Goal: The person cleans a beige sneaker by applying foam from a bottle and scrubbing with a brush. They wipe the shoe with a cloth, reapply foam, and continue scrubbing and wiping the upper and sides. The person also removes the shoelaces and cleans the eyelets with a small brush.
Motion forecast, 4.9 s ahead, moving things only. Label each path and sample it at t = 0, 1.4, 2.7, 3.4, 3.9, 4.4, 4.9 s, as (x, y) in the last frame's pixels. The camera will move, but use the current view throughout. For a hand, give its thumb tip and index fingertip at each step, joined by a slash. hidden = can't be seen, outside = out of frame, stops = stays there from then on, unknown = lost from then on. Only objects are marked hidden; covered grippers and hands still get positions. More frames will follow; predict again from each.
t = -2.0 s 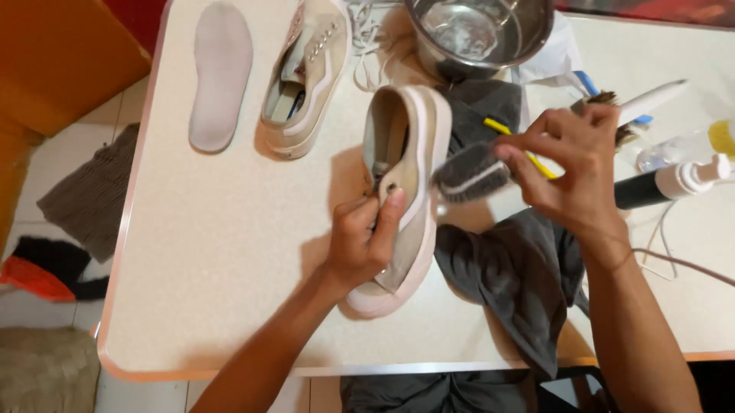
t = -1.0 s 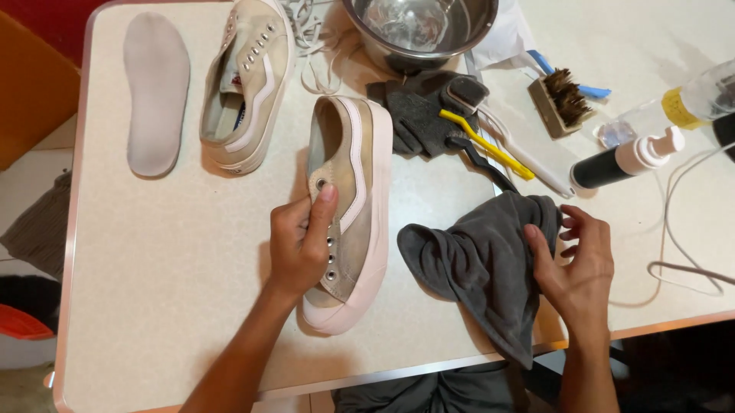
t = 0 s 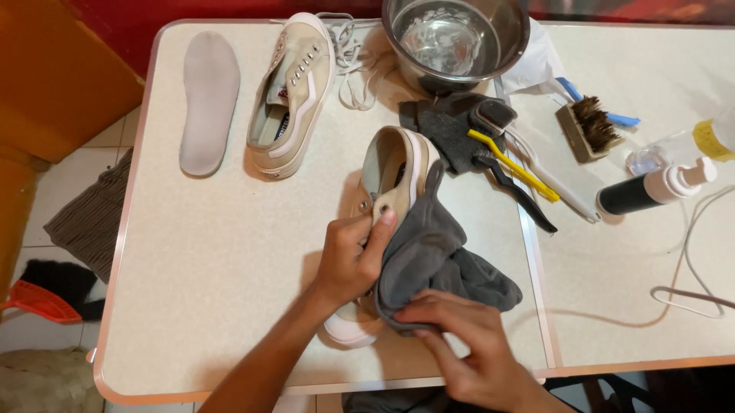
beige sneaker with white stripe: (385, 224) (382, 235) (391, 239) (396, 252) stops
dark gray cloth with tag: (439, 262) (483, 265) (477, 283) stops
black foam bottle with white pump: (651, 190) (651, 190) (661, 197) (485, 225) (456, 212) (457, 208) (674, 201)
left hand: (389, 216)/(364, 252) (379, 206)/(367, 244) (373, 195)/(397, 219) (389, 203)/(406, 226) (395, 190)/(396, 203) (386, 187)/(384, 221) (398, 235)/(401, 224)
right hand: (413, 325)/(401, 320) (533, 252)/(533, 222) (647, 170)/(713, 175) (469, 229)/(464, 195) (439, 214)/(413, 190) (435, 208)/(419, 190) (642, 190)/outside

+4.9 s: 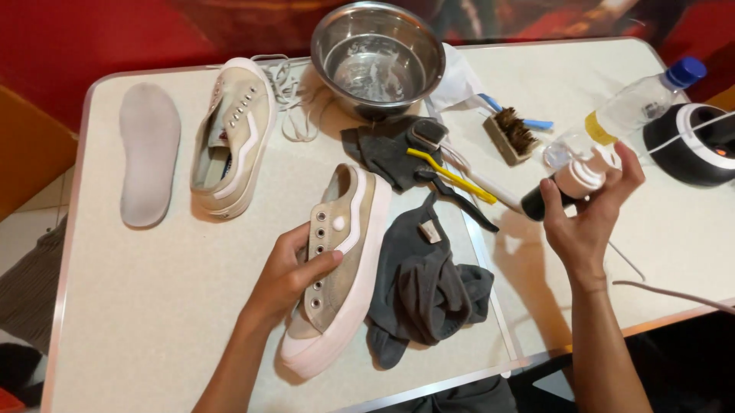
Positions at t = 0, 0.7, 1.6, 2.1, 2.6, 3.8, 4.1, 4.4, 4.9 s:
white long-handled brush with gray head: (469, 170) (469, 170) (478, 205) (454, 192) (465, 185) (473, 191) (459, 209) (456, 202) (469, 182)
black foam bottle with white pump: (568, 187) (590, 207) stops
left hand: (341, 252)/(345, 241) (353, 256)/(353, 234) (350, 252)/(351, 245) (351, 257)/(351, 246) (345, 264)/(351, 248) (340, 259)/(344, 249) (339, 262)/(339, 254) (338, 262)/(336, 256) (338, 261)/(345, 218)
right hand: (548, 181)/(614, 145) (483, 173)/(481, 160) (446, 204)/(435, 191) (414, 209)/(401, 198) (411, 212)/(399, 203) (429, 205)/(424, 193) (425, 214)/(418, 206) (424, 205)/(414, 197) (425, 192)/(420, 183)

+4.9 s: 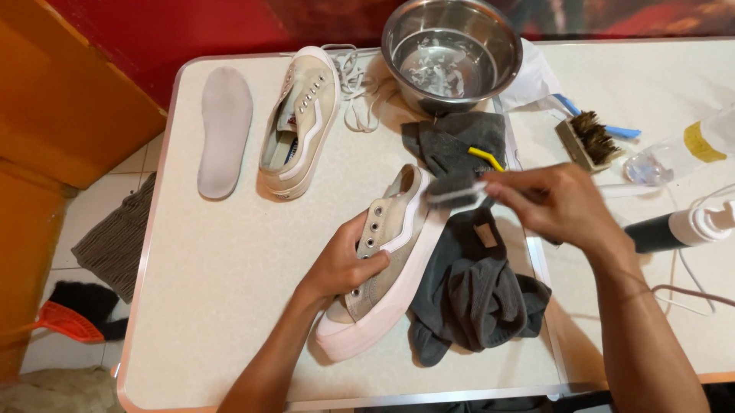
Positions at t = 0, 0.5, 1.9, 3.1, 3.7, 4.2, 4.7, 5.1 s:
beige sneaker with white stripe: (381, 264) (386, 262) (384, 267) (386, 268) (390, 273) (394, 273) (405, 274) (401, 277)
white long-handled brush with gray head: (537, 190) (533, 179) (484, 220) (513, 206) (535, 204) (518, 219) (554, 197) (546, 203)
left hand: (390, 253)/(401, 213) (387, 264)/(407, 214) (394, 254)/(410, 231) (381, 264)/(412, 228) (384, 268)/(415, 234) (391, 268)/(419, 236) (399, 272)/(418, 259) (407, 275)/(416, 268)
right hand: (487, 196)/(482, 186) (477, 190)/(467, 177) (458, 216)/(447, 200) (474, 214)/(460, 197) (483, 186)/(473, 171) (471, 223)/(462, 209) (486, 189)/(480, 178) (486, 201)/(483, 187)

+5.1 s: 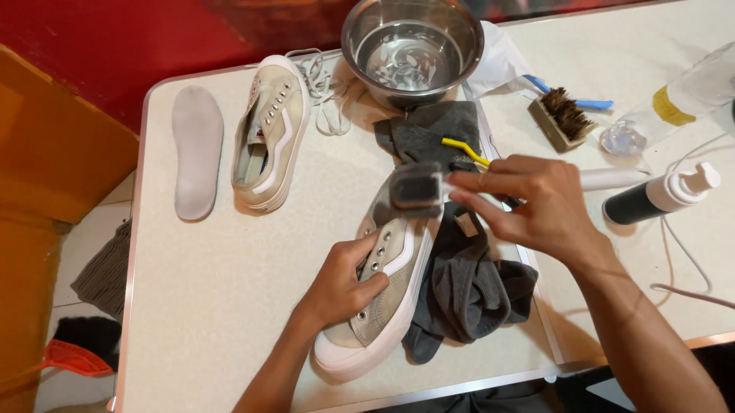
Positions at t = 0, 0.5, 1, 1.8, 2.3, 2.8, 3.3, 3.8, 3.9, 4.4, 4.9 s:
beige sneaker with white stripe: (381, 275) (368, 271) (360, 261) (359, 264) (354, 262) (361, 260) (353, 260) (360, 259) (360, 259) (362, 251) (372, 259)
white long-handled brush with gray head: (513, 185) (500, 196) (476, 194) (456, 207) (492, 186) (509, 170) (453, 199) (432, 203) (429, 198) (461, 163) (483, 162)
left hand: (387, 273)/(396, 265) (368, 264)/(380, 251) (358, 252)/(363, 242) (360, 254)/(374, 234) (359, 253)/(365, 239) (354, 254)/(355, 245) (356, 250)/(369, 225) (362, 267)/(378, 216) (363, 267)/(377, 215) (363, 265)/(375, 211) (359, 261)/(375, 220)
right hand: (454, 190)/(450, 176) (451, 201)/(443, 188) (428, 207)/(422, 196) (428, 207)/(413, 196) (454, 193)/(442, 179) (446, 188)/(434, 178) (412, 209)/(399, 195) (411, 206)/(397, 194) (410, 199)/(392, 184) (421, 180)/(410, 168) (436, 171)/(428, 160)

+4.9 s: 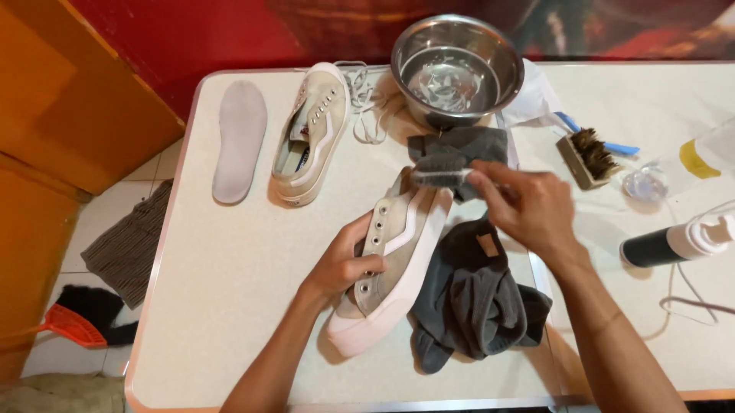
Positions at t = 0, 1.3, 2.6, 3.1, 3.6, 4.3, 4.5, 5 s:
beige sneaker with white stripe: (392, 262) (419, 271) (370, 259) (377, 265) (388, 269) (393, 263) (378, 254) (379, 252)
white long-handled brush with gray head: (514, 180) (527, 134) (534, 137) stops
dark gray cloth with tag: (479, 295) (479, 295) (458, 270) (449, 248) (446, 252) (457, 260) (455, 267) (457, 267)
left hand: (379, 262)/(400, 224) (429, 264)/(427, 258) (369, 216)/(383, 197) (378, 209)/(397, 195) (383, 223)/(388, 244) (378, 228)/(385, 245) (355, 215)/(365, 221) (364, 225)/(373, 212)
right hand: (464, 186)/(457, 174) (530, 142)/(538, 125) (417, 214)/(408, 199) (416, 219)/(389, 172) (415, 200)/(394, 197) (434, 193)/(434, 183) (449, 195)/(447, 182) (451, 192)/(445, 179)

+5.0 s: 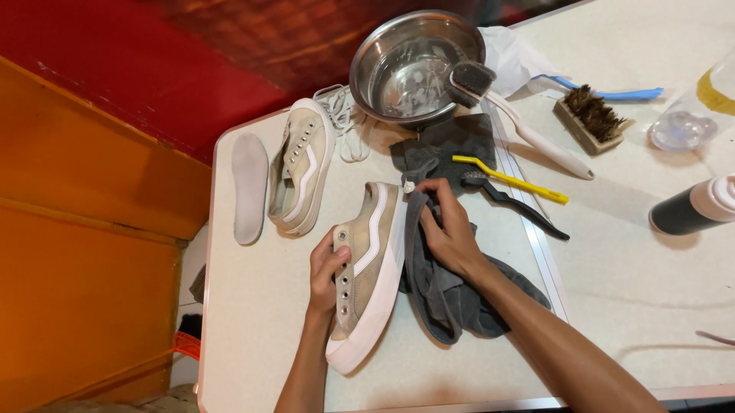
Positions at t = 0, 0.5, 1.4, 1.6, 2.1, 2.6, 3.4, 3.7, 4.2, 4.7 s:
left hand: (347, 252)/(358, 235) (352, 265)/(360, 250) (384, 258)/(381, 229) (386, 261)/(383, 230) (390, 263)/(376, 217) (392, 270)/(368, 213) (396, 278)/(372, 222) (399, 279)/(390, 241) (383, 275)/(377, 245) (374, 269)/(371, 249)
right hand: (426, 203)/(416, 192) (431, 204)/(405, 199) (430, 200)/(414, 204) (428, 202)/(415, 207) (411, 231)/(420, 215) (420, 216)/(427, 219) (420, 215)/(427, 227) (400, 235)/(421, 234) (420, 201)/(428, 219) (419, 204)/(420, 204)

